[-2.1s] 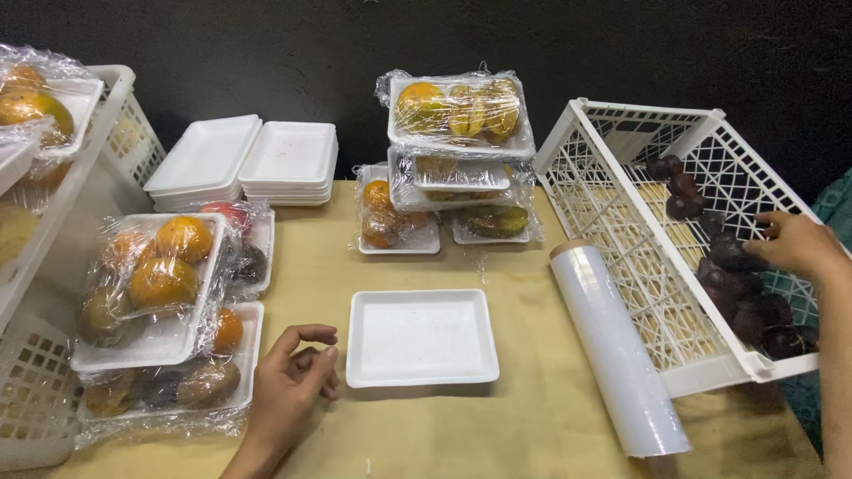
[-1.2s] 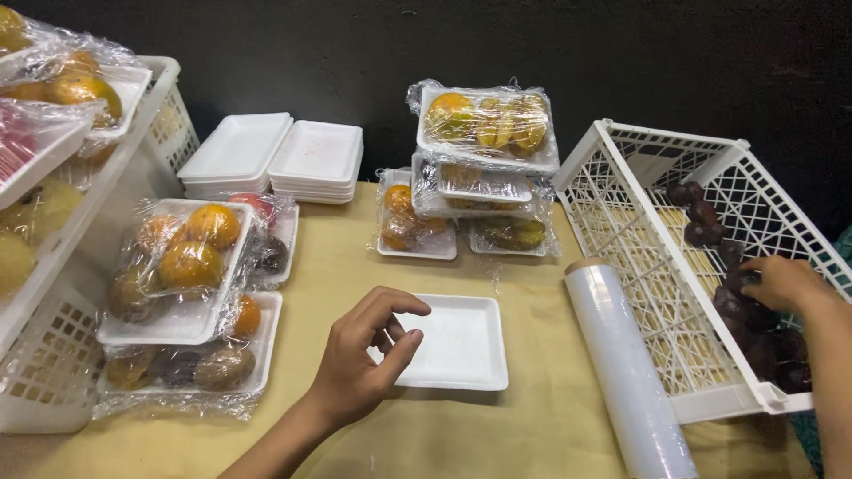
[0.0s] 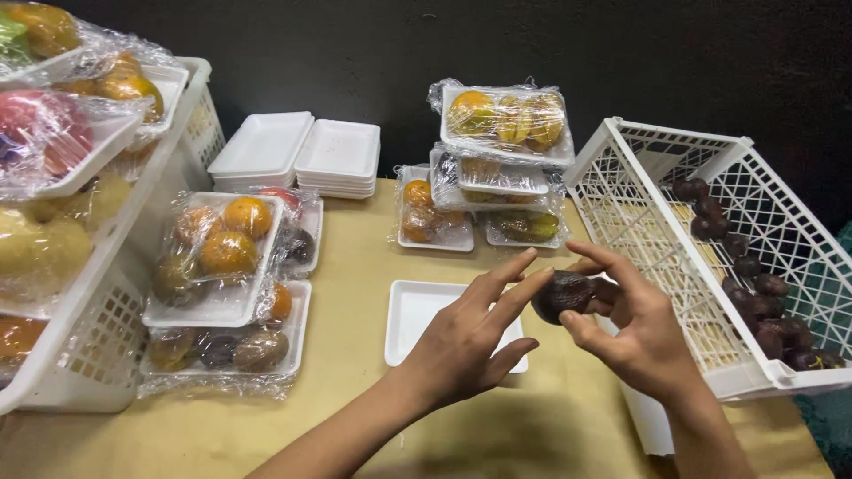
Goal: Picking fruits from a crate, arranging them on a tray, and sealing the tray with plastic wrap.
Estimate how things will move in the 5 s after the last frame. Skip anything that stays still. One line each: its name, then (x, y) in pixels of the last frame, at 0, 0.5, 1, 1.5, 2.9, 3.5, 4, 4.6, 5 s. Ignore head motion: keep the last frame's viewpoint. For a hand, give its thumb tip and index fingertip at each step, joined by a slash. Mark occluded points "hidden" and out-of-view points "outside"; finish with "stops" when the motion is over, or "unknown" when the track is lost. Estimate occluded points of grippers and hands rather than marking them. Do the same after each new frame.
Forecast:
dark round fruit: (562, 295) (475, 285) (440, 283) (419, 304) stops
left hand: (528, 341)/(543, 275) (481, 315)/(469, 258) (429, 293)/(425, 256) (406, 293)/(413, 279) (418, 307)/(413, 280) (432, 301)/(431, 267) (541, 308)/(546, 290) (613, 262)/(622, 256) (607, 264)/(615, 259)
right hand: (566, 316)/(571, 248) (501, 304)/(499, 262) (438, 309)/(452, 260) (415, 326)/(427, 284) (428, 316)/(434, 275) (713, 294)/(705, 246) (753, 196)/(760, 187) (707, 223)/(712, 216) (697, 219)/(697, 202)

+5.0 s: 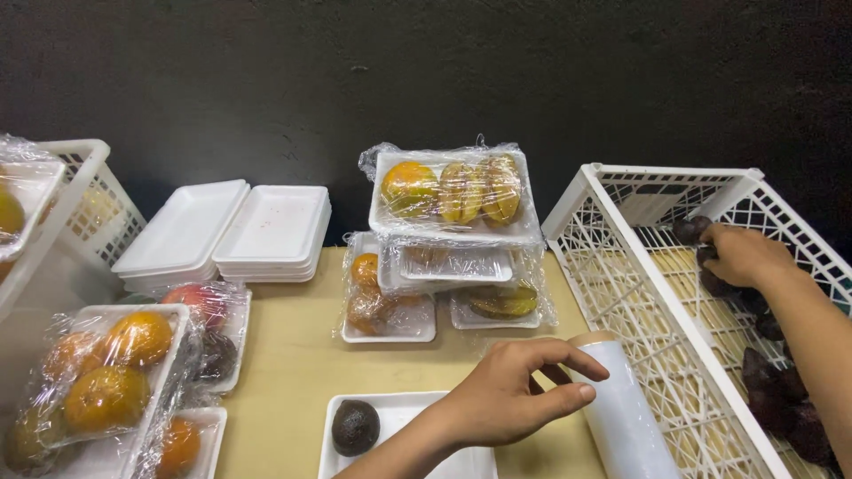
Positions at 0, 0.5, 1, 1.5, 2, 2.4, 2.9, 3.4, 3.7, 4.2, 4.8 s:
dark reddish-brown fruit: (708, 254) (720, 231) (648, 427) (419, 467) outside outside (353, 478) outside stops
left hand: (588, 393)/(600, 380) (615, 398)/(630, 368) (612, 477)/(613, 390) outside/(384, 454) outside outside outside outside outside outside outside
right hand: (707, 263)/(704, 241) (738, 241)/(715, 204) outside/(713, 442) outside outside outside outside outside outside (819, 298)/(818, 292) (718, 268)/(705, 216)

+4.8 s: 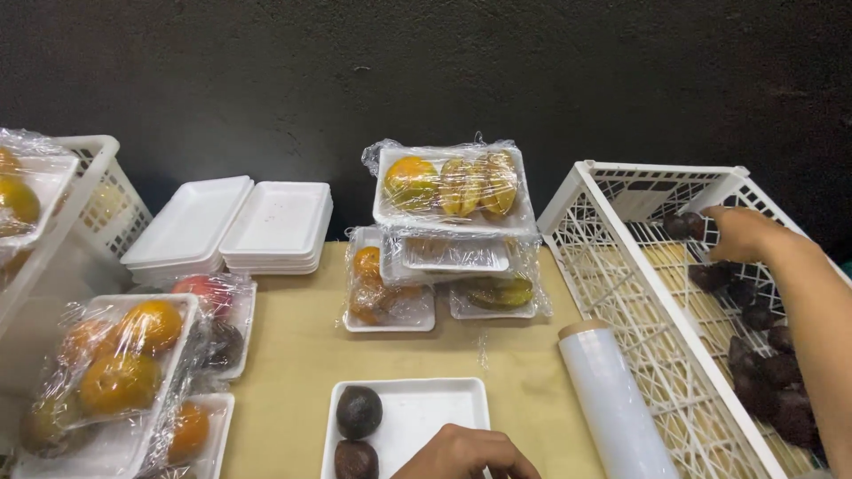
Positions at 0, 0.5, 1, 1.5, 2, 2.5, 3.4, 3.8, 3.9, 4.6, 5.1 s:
dark purple fruit: (678, 228) (678, 223) (661, 251) outside outside outside (391, 463) (389, 472) stops
left hand: outside (510, 446)/(519, 464) (544, 438)/(559, 418) outside/(506, 441) (372, 449)/(380, 435) (359, 447)/(368, 425) (364, 456)/(371, 425) (374, 456)/(379, 427) (377, 459)/(383, 432) outside outside
right hand: (710, 258)/(698, 208) (673, 243)/(676, 234) (670, 250)/(658, 213) (560, 441)/(565, 381) (446, 456)/(437, 405) outside/(397, 441) (397, 476)/(407, 422) outside/(545, 442) (680, 451)/(673, 412) (806, 443)/(823, 415) (802, 448)/(841, 426)

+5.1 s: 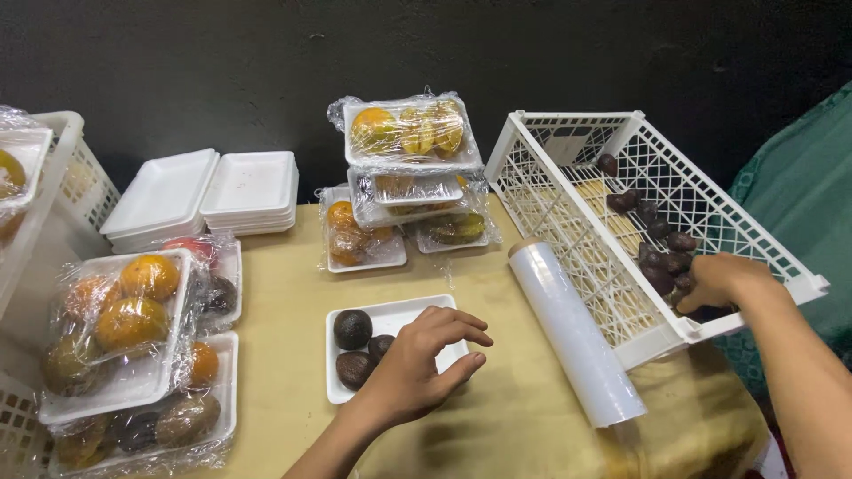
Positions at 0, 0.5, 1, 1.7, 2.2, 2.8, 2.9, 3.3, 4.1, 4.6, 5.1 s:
dark wrinkled oval fruit: hidden (651, 257) (557, 297) (469, 297) (406, 311) (387, 317) stops
dark purple fruit with yellow patch: hidden hidden hidden hidden hidden hidden hidden (716, 307) (716, 307) (722, 305) (692, 253)
left hand: (482, 358)/(488, 349) (519, 340)/(529, 309) (546, 328)/(546, 275) (473, 327)/(435, 252) (372, 339)/(368, 286) (373, 361)/(371, 298) (372, 360)/(372, 299) (374, 356)/(377, 300) (469, 339)/(473, 311) (495, 338)/(500, 316) (501, 340)/(508, 315)
right hand: (681, 312)/(705, 293) (658, 285)/(653, 242) (562, 328)/(572, 273) (492, 319)/(483, 273) (415, 320)/(414, 296) (398, 327)/(395, 306) (400, 325)/(396, 306) (483, 278)/(475, 250) (727, 265)/(734, 256) (703, 313)/(727, 296) (688, 261)/(684, 248)

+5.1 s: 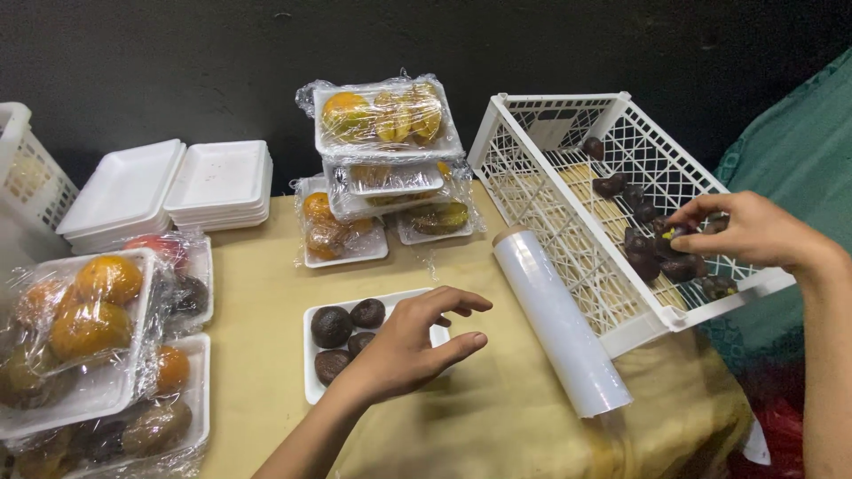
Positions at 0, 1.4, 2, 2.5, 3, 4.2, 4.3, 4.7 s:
dark purple fruit with yellow patch: (676, 239) (407, 349) stops
dark fruit with green stem cap: (719, 286) (719, 286) (719, 286) (719, 286) hidden (714, 290) (717, 289) (669, 226)
left hand: (481, 337)/(488, 310) (350, 335)/(357, 307) (363, 340)/(366, 310) (379, 346)/(381, 316) (401, 350)/(404, 323) (494, 365)/(499, 342) stops
right hand: (672, 246)/(668, 232) (418, 370)/(406, 325) (417, 371)/(405, 324) (418, 371)/(407, 322) (589, 251)/(590, 214) (710, 297)/(717, 284) (703, 293)/(715, 284) (673, 245)/(653, 212)

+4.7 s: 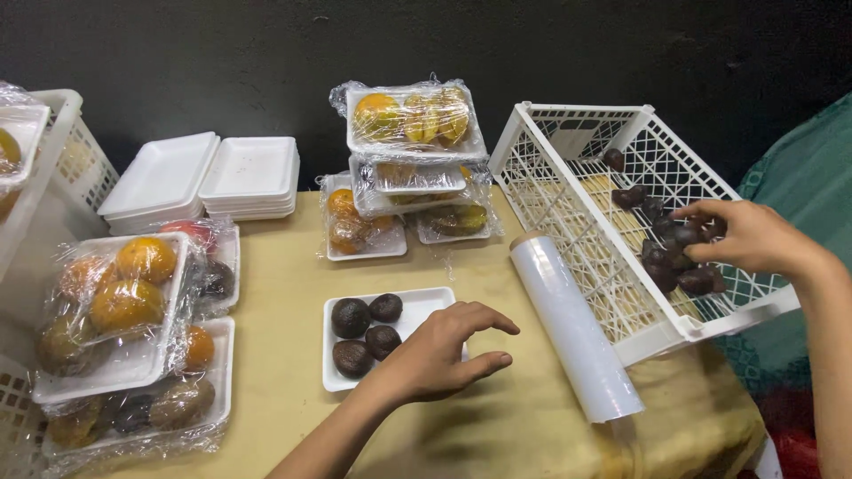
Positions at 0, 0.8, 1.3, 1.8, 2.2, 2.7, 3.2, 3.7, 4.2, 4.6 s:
dark fruit with green stem cap: (687, 237) (500, 263) (427, 296) (421, 301) (419, 303) hidden hidden hidden hidden hidden
roll of plastic wrap: (575, 327) (575, 327) (575, 327) (575, 327) (565, 329) (540, 338) (530, 330) (504, 325) (489, 312) (497, 305)
left hand: (506, 358)/(514, 335) (479, 287)/(483, 250) (405, 300)/(412, 280) (411, 312)/(413, 294) (414, 306)/(418, 284) (470, 319)/(480, 300) (468, 285)/(462, 268) (449, 257)/(445, 265) (459, 269)/(443, 255) (458, 281)/(448, 286)
right hand: (691, 255)/(671, 221) (497, 293)/(506, 237) (423, 311)/(430, 282) (427, 313)/(424, 285) (556, 281)/(560, 265) (533, 315)/(544, 289) (534, 315)/(537, 279) (512, 312)/(520, 271) (491, 309)/(511, 261) (502, 302)/(516, 256)

